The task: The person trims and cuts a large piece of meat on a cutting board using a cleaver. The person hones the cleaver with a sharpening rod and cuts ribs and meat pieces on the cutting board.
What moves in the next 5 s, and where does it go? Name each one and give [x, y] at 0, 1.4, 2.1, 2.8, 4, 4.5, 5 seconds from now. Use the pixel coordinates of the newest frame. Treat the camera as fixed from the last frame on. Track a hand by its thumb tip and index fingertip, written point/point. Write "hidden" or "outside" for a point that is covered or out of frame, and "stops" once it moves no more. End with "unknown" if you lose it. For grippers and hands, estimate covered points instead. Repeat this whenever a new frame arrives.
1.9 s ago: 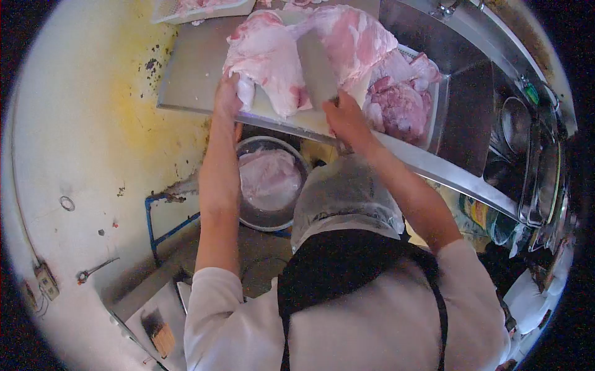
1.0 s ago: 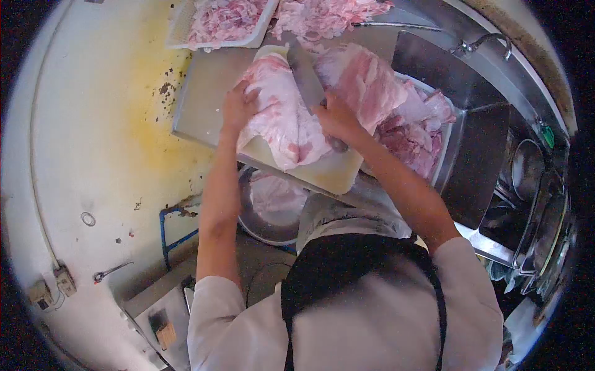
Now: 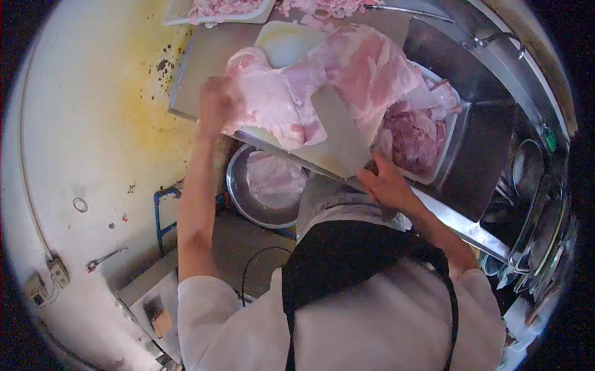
steel cleaver: [342, 134] [318, 141] [295, 107] [296, 147] [293, 169] [339, 110] [333, 129]
large slab of pink meat: [363, 70] [363, 70] [363, 70] [348, 82] [345, 88] [366, 83] [356, 85]
pale flap of fatty meat: [262, 98] [257, 102] [258, 103] [235, 114] stops
left hand: [234, 100]/[236, 79] [253, 122]/[253, 104] [241, 93]/[234, 81] [203, 106]/[201, 100] [237, 137]/[240, 126] [276, 151]/[279, 145] [265, 147]/[266, 142]
right hand: [359, 174]/[359, 161] [322, 181]/[328, 174] [305, 142]/[310, 126] [313, 182]/[317, 168] [306, 203]/[311, 189] [340, 148]/[344, 140] [338, 165]/[340, 157]

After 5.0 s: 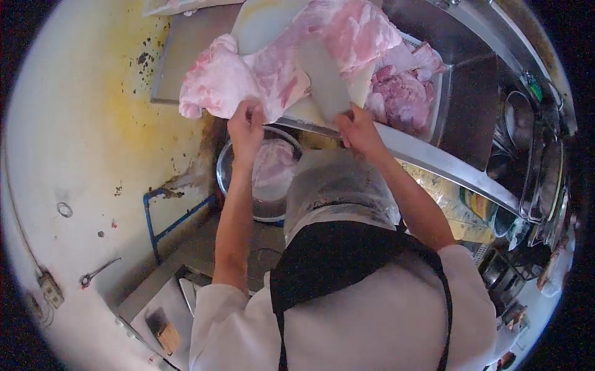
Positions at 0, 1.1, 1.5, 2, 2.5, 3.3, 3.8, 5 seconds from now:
steel cleaver: [325, 82] [304, 69] [326, 107] [307, 110] [337, 76] [312, 55] [356, 114] [395, 109]
small meat trimming: hidden hidden [287, 94] [269, 101] hidden hidden hidden hidden
left hand: [257, 108]/[257, 103] [300, 101]/[297, 93] [284, 101]/[287, 95] [251, 100]/[253, 97] [182, 5]/[184, 3] [224, 105]/[226, 103] [300, 82]/[286, 84] [298, 39]/[287, 33]
right hand: [337, 116]/[337, 111] [328, 103]/[330, 93] [357, 134]/[355, 122] [337, 137]/[335, 127] [361, 111]/[361, 109] [323, 85]/[326, 88] [375, 153]/[377, 144] [407, 146]/[403, 140]

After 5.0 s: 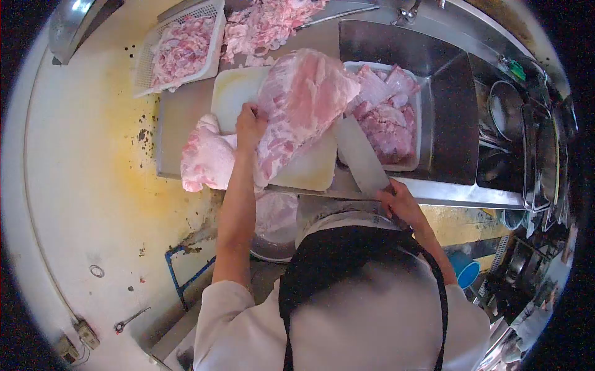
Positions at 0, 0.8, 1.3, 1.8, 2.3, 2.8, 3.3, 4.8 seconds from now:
steel cleaver: [363, 160] [374, 93] [255, 112] [315, 122] [286, 130] [272, 120] [282, 142] [262, 139]
large slab of pink meat: [303, 100] [305, 74] [308, 69] [309, 77] stops
pale flap of fatty meat: [208, 158] [231, 148] [228, 153] [212, 154] [220, 157] [218, 157] [218, 158] [213, 158]
left hand: [266, 111]/[256, 106] [254, 103]/[250, 101] [239, 135]/[238, 129] [263, 153]/[260, 137] [263, 166]/[266, 152] [258, 172]/[261, 157] [253, 177]/[255, 158] [233, 161]/[227, 143]
right hand: [377, 194]/[376, 185] [383, 133]/[384, 130] [273, 128]/[277, 125] [337, 153]/[338, 141] [308, 158]/[311, 146] [294, 149]/[298, 140] [307, 168]/[308, 155] [285, 166]/[288, 156]

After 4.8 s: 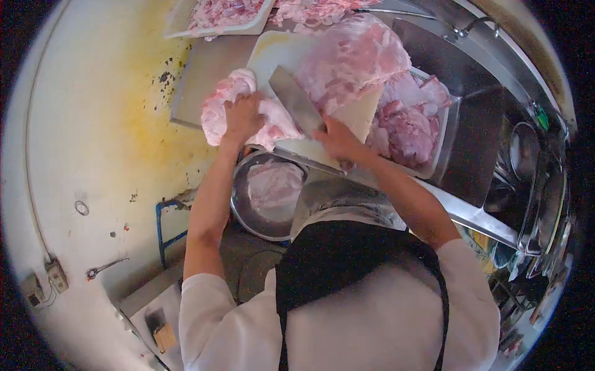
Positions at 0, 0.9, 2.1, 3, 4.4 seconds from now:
steel cleaver: [298, 104] [321, 135] [312, 149] [408, 121] [453, 141]
large slab of pink meat: [353, 63] [353, 63] [353, 63] [351, 59] [312, 70]
pale flap of fatty meat: [240, 111] [236, 113] [223, 118] [213, 83] [213, 83]
left hand: [260, 119]/[259, 99] [231, 134]/[232, 121] [191, 127]/[191, 117] [302, 91]/[285, 81] [280, 63]/[278, 50]
right hand: [315, 136]/[319, 128] [351, 164]/[352, 149] [335, 182]/[340, 166] [402, 166]/[405, 161] [408, 167]/[406, 170]

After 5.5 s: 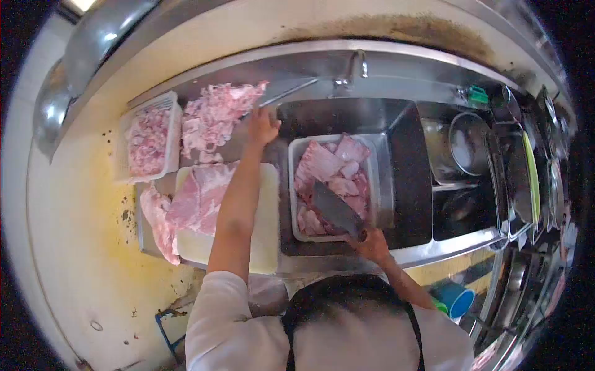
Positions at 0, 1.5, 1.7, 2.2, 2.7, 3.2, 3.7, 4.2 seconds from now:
steel cleaver: [337, 210] [277, 243] [292, 224] [312, 218] [318, 219] [300, 226] [282, 240] [305, 224]
metal sharpening rod: [284, 94] [258, 230] [245, 249] [229, 250] [230, 249] [254, 247] [277, 250] [279, 246]
left hand: [279, 121]/[268, 109] [255, 278]/[254, 270] [248, 280]/[249, 273] [241, 285]/[242, 279] [238, 288]/[241, 281] [254, 285]/[255, 282] [268, 274]/[267, 272] [268, 277]/[267, 278]
right hand: [348, 243]/[357, 232] [305, 255]/[303, 237] [321, 238]/[317, 218] [331, 237]/[333, 219] [333, 236]/[334, 224] [327, 248]/[329, 228] [313, 256]/[312, 235] [331, 230]/[334, 214]

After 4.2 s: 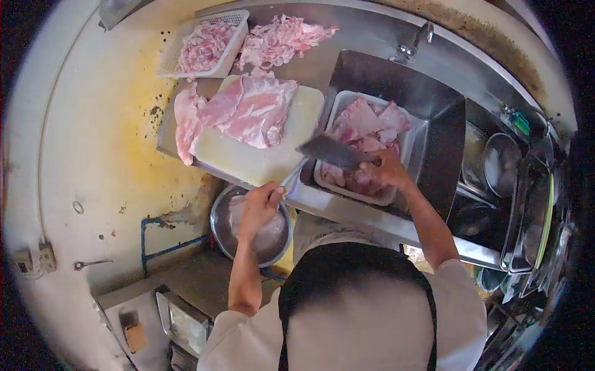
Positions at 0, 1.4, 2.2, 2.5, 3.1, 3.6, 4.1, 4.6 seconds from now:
steel cleaver: [336, 153] [344, 153] [341, 152] [329, 131] [332, 141] [309, 141] [293, 154] [291, 183]
metal sharpening rod: [305, 161] [273, 138] [268, 140] [304, 154] [301, 147] [325, 150] [317, 136] [241, 131]
left hand: [280, 189]/[278, 192] [262, 175]/[263, 176] [251, 184]/[253, 183] [276, 182]/[277, 183] [280, 175]/[282, 175] [305, 180]/[304, 180] [287, 169]/[287, 169] [256, 169]/[252, 168]
right hand: [359, 166]/[366, 156] [356, 179]/[359, 169] [354, 182]/[361, 162] [352, 153]/[357, 142] [345, 162]/[352, 155] [329, 176]/[338, 160] [324, 179]/[334, 168] [327, 204]/[332, 191]

